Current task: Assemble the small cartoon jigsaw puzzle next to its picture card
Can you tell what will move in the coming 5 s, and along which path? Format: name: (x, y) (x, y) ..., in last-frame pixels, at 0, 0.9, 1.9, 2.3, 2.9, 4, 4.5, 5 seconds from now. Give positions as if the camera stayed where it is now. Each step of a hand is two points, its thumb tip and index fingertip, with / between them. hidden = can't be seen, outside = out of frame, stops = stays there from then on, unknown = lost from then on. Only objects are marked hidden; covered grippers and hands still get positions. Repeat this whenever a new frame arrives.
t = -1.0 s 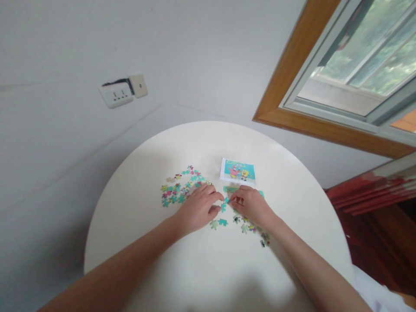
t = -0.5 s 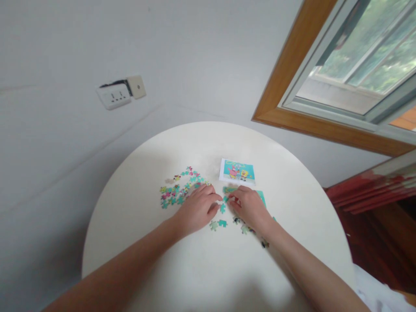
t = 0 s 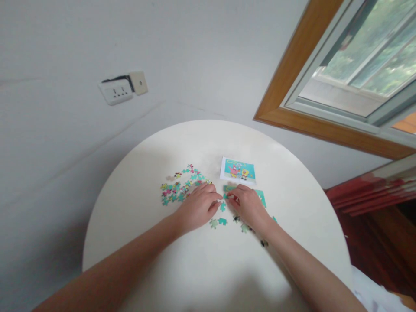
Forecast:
left hand: (219, 202)/(223, 202) (219, 201)/(223, 199) (219, 200)/(224, 197) (214, 195)/(223, 193) (216, 199)/(222, 202) (216, 199)/(223, 199) (215, 198)/(222, 197) (219, 205)/(225, 204)
right hand: (231, 199)/(226, 197) (231, 195)/(226, 193) (233, 197)/(226, 198) (225, 211)/(225, 207) (229, 203)/(226, 199) (246, 189)/(237, 187) unknown

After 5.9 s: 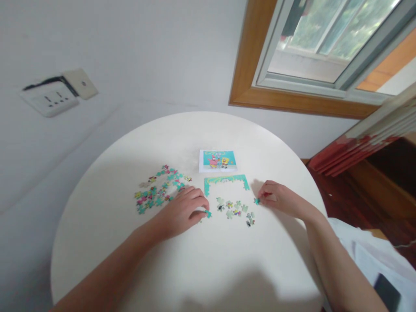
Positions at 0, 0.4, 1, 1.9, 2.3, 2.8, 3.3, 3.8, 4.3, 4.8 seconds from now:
teal jigsaw piece: (257, 201) (253, 197) (246, 195) (231, 195) (222, 195) (215, 202) (213, 204) (209, 204) stops
left hand: (204, 212)/(207, 212) (205, 211)/(209, 213) (205, 210)/(210, 213) (199, 201)/(205, 202) (197, 198)/(204, 199) (197, 198)/(203, 198) (199, 200)/(204, 202) (199, 201)/(203, 204) (205, 207)/(209, 203) (201, 205)/(203, 200)
right hand: (263, 200)/(259, 202) (260, 197)/(254, 196) (252, 198)/(248, 196) (237, 196)/(233, 193) (227, 194)/(221, 193) (217, 205)/(218, 201) (220, 205)/(216, 199) (215, 203)/(215, 204) (219, 208)/(217, 208) (212, 209)/(211, 204)

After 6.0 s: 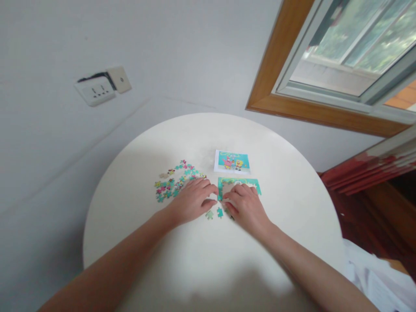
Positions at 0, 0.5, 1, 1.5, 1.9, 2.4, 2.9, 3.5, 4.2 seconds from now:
teal jigsaw piece: (220, 212) (220, 212) (220, 212) (220, 212) (220, 211) (225, 204) (261, 192) (261, 195) (261, 197)
right hand: (226, 203)/(223, 199) (226, 205)/(222, 202) (228, 205)/(222, 201) (226, 215)/(222, 207) (225, 216)/(220, 210) (233, 205)/(227, 204) (264, 195)/(262, 192) (263, 197)/(262, 195) (266, 196)/(261, 196)

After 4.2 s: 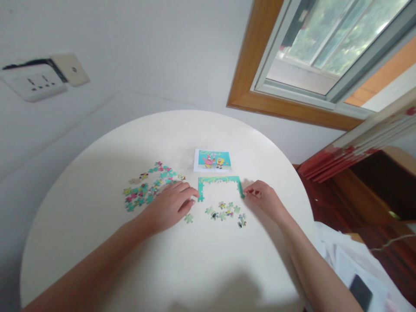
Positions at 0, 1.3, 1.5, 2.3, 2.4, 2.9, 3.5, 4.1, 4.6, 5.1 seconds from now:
left hand: (192, 200)/(196, 201) (191, 200)/(196, 201) (191, 200)/(196, 201) (195, 200)/(201, 188) (195, 200)/(201, 188) (196, 200)/(200, 189) (198, 200)/(200, 183) (197, 199)/(198, 179) stops
right hand: (247, 193)/(243, 194) (249, 195)/(246, 197) (250, 195)/(246, 195) (242, 198)/(240, 185) (243, 198)/(240, 185) (244, 197)/(241, 185) (240, 192)/(242, 179) (244, 186)/(239, 179) (244, 187)/(239, 179) (246, 198)/(241, 182)

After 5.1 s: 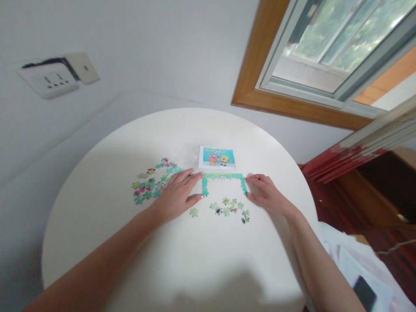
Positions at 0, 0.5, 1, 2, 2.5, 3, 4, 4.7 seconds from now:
left hand: (202, 194)/(203, 175) (202, 194)/(204, 176) (202, 194)/(204, 176) (195, 194)/(199, 194) (198, 200)/(204, 199) stops
right hand: (250, 195)/(245, 180) (250, 195)/(244, 180) (250, 195)/(244, 180) (220, 210)/(216, 207) (218, 211)/(213, 203) (218, 210)/(217, 210) (218, 212)/(215, 207) (208, 207)/(207, 202)

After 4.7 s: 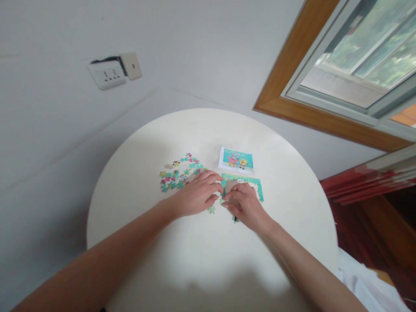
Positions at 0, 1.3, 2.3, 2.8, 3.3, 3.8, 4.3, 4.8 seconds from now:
right hand: (225, 205)/(224, 200) (226, 207)/(225, 201) (228, 211)/(221, 199) (229, 210)/(222, 202) (273, 194)/(266, 191) (252, 208)/(253, 205) (253, 210)/(249, 203) (256, 205)/(251, 201)

